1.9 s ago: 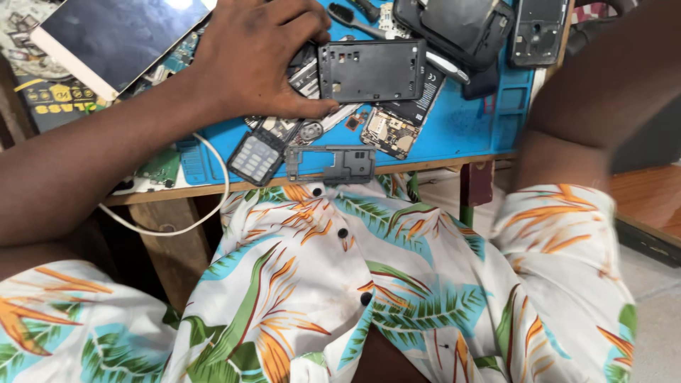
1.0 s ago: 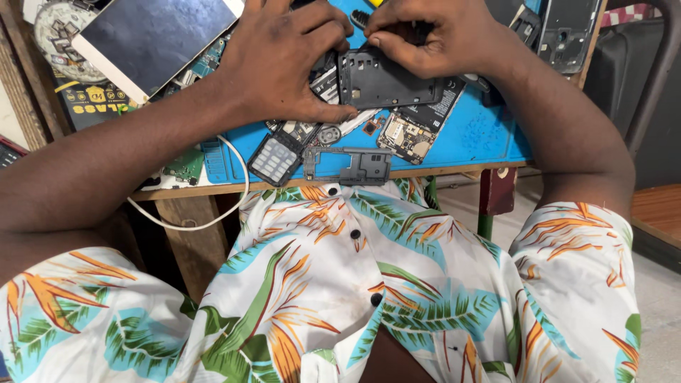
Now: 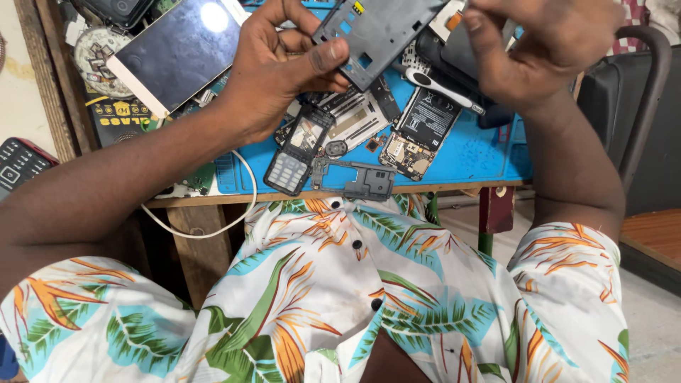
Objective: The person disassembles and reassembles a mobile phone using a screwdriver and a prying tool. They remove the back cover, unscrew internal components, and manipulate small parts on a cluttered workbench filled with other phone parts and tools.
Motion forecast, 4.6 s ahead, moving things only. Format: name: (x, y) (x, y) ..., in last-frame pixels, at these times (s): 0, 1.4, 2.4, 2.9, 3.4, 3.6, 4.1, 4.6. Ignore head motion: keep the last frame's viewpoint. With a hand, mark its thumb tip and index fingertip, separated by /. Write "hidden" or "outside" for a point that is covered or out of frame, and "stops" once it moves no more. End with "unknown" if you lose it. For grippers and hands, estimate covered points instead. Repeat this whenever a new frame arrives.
black phone frame: (381, 29) (402, 37) (377, 65) (382, 64) (370, 47) (367, 50) (355, 82) (358, 84)
thin metal prying tool: hidden hidden (394, 15) (388, 19) hidden hidden hidden (357, 48)
left hand: (334, 52)/(318, 36) (361, 94)/(340, 72) (368, 106)/(375, 57) (366, 93)/(374, 76) (356, 71)/(362, 48) (359, 84)/(357, 58) (363, 72)/(368, 51) (364, 83)/(372, 49)
right hand: (484, 6)/(483, 6) (372, 79)/(370, 80) (415, 27)/(416, 21) (405, 29)/(413, 24) (431, 2)/(443, 16) (424, 4)/(424, 8) (404, 28)/(402, 21) (377, 56)/(375, 49)

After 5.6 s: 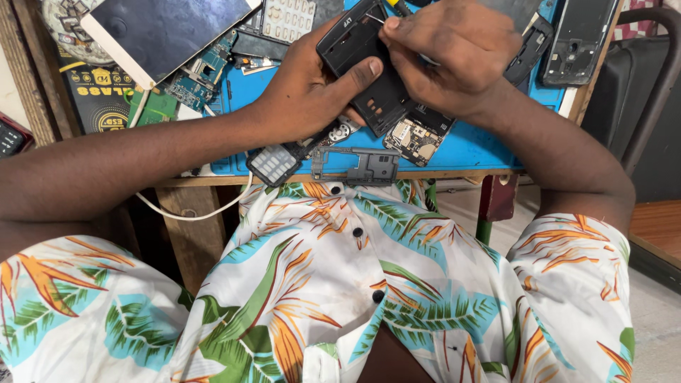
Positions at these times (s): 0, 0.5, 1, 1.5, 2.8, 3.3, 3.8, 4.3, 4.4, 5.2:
black phone frame: (367, 68) (368, 69) (369, 71) (368, 72) (370, 66) (359, 81) (357, 87) (351, 86) (345, 83) (344, 61)
thin metal prying tool: (376, 19) (395, 13) (389, 31) (389, 39) (385, 26) (386, 20) (380, 27) (376, 26) (375, 25) (367, 18)
left hand: (374, 69)/(383, 35) (375, 70)/(384, 27) (379, 76)/(382, 31) (377, 78)/(382, 37) (379, 71)/(381, 36) (366, 73)/(379, 38) (364, 80)/(370, 56) (356, 76)/(360, 58) (357, 72)/(360, 53) (350, 43)/(363, 13)
right hand: (394, 30)/(396, 29) (409, 24)/(416, 25) (397, 38)/(402, 35) (395, 41)/(399, 40) (403, 29)/(410, 28) (413, 30)/(408, 27) (408, 25)/(393, 32) (407, 38)/(392, 31) (407, 47)/(390, 28) (399, 43)/(378, 20)

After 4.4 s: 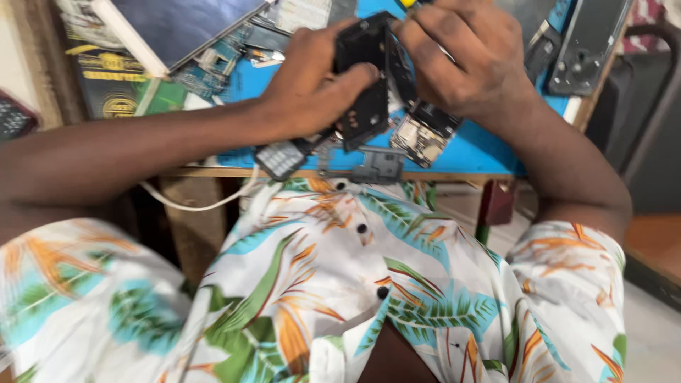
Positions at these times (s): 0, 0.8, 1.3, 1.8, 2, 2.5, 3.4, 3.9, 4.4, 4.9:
black phone frame: (363, 81) (364, 59) (367, 50) (358, 31) (355, 27) outside (364, 37) (360, 40) stops
thin metal prying tool: (398, 25) (390, 18) (391, 15) (387, 17) (385, 18) (400, 16) outside hidden hidden hidden
left hand: (376, 70)/(379, 52) (372, 41)/(385, 13) (372, 37)/(380, 14) (366, 18)/outside (366, 13)/outside outside outside/(352, 8) outside outside outside/(351, 2)
right hand: (427, 49)/(413, 28) (418, 44)/(402, 20) (420, 36)/(402, 21) (415, 45)/(401, 21) (412, 48)/(400, 20) (424, 33)/(414, 17) outside outside outside outside

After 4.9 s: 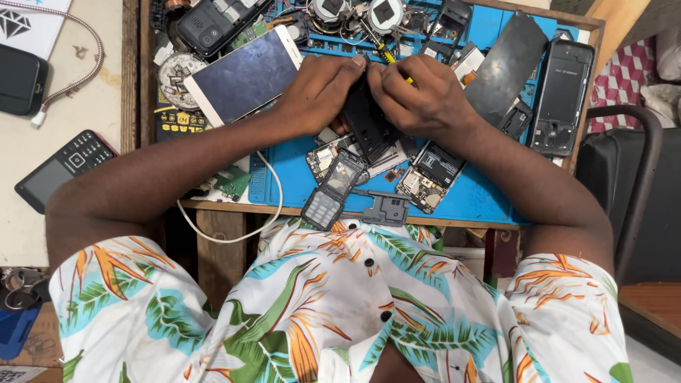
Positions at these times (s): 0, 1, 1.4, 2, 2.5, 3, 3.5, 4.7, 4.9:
left hand: (359, 59)/(363, 89) (363, 65)/(363, 93) (365, 63)/(359, 88) (359, 68)/(354, 98) (366, 79)/(355, 97) (366, 73)/(353, 93) (361, 64)/(359, 86) (361, 55)/(350, 86) (360, 61)/(350, 89)
right hand: (385, 85)/(375, 66) (386, 78)/(383, 68) (381, 81)/(375, 67) (375, 78)/(374, 65) (389, 85)/(391, 70) (389, 78)/(387, 60) (381, 75)/(372, 65) (386, 82)/(385, 64) (396, 77)/(397, 66)

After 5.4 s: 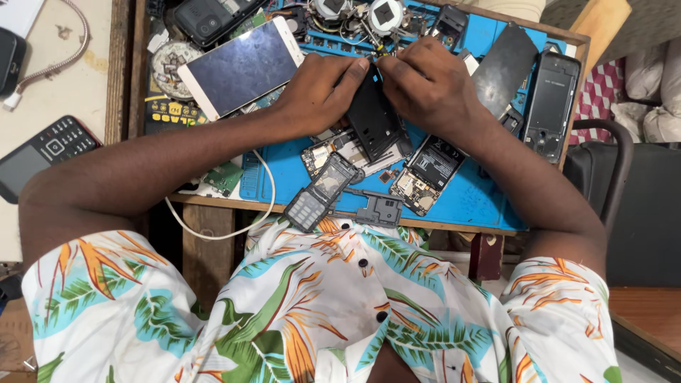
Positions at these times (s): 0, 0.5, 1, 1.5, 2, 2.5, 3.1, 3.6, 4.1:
right hand: (385, 71)/(383, 61) (386, 90)/(377, 65) (380, 103)/(379, 79) (393, 130)/(394, 106) (407, 148)/(407, 129) (398, 80)/(401, 73) (383, 74)/(387, 70) stops

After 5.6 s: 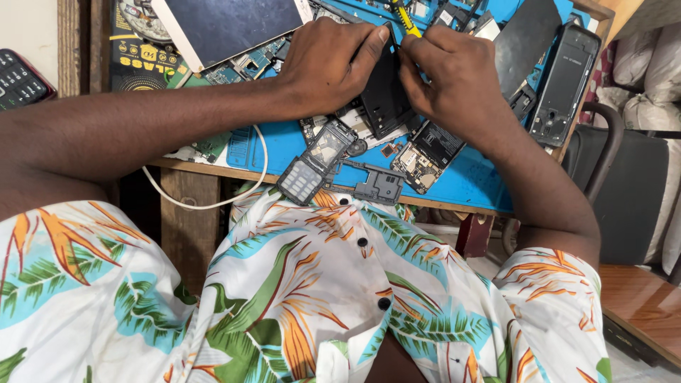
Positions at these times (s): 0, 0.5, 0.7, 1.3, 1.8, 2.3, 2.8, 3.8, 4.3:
thin metal prying tool: hidden hidden hidden hidden hidden hidden (407, 75) (412, 91) (412, 100)
right hand: (408, 64)/(407, 51) (404, 68)/(407, 58) (403, 74)/(407, 69) (417, 54)/(419, 48) (410, 59)/(411, 53) (409, 75)/(409, 65) (413, 86)/(415, 85) (417, 100)/(422, 103) (420, 111)/(422, 110)

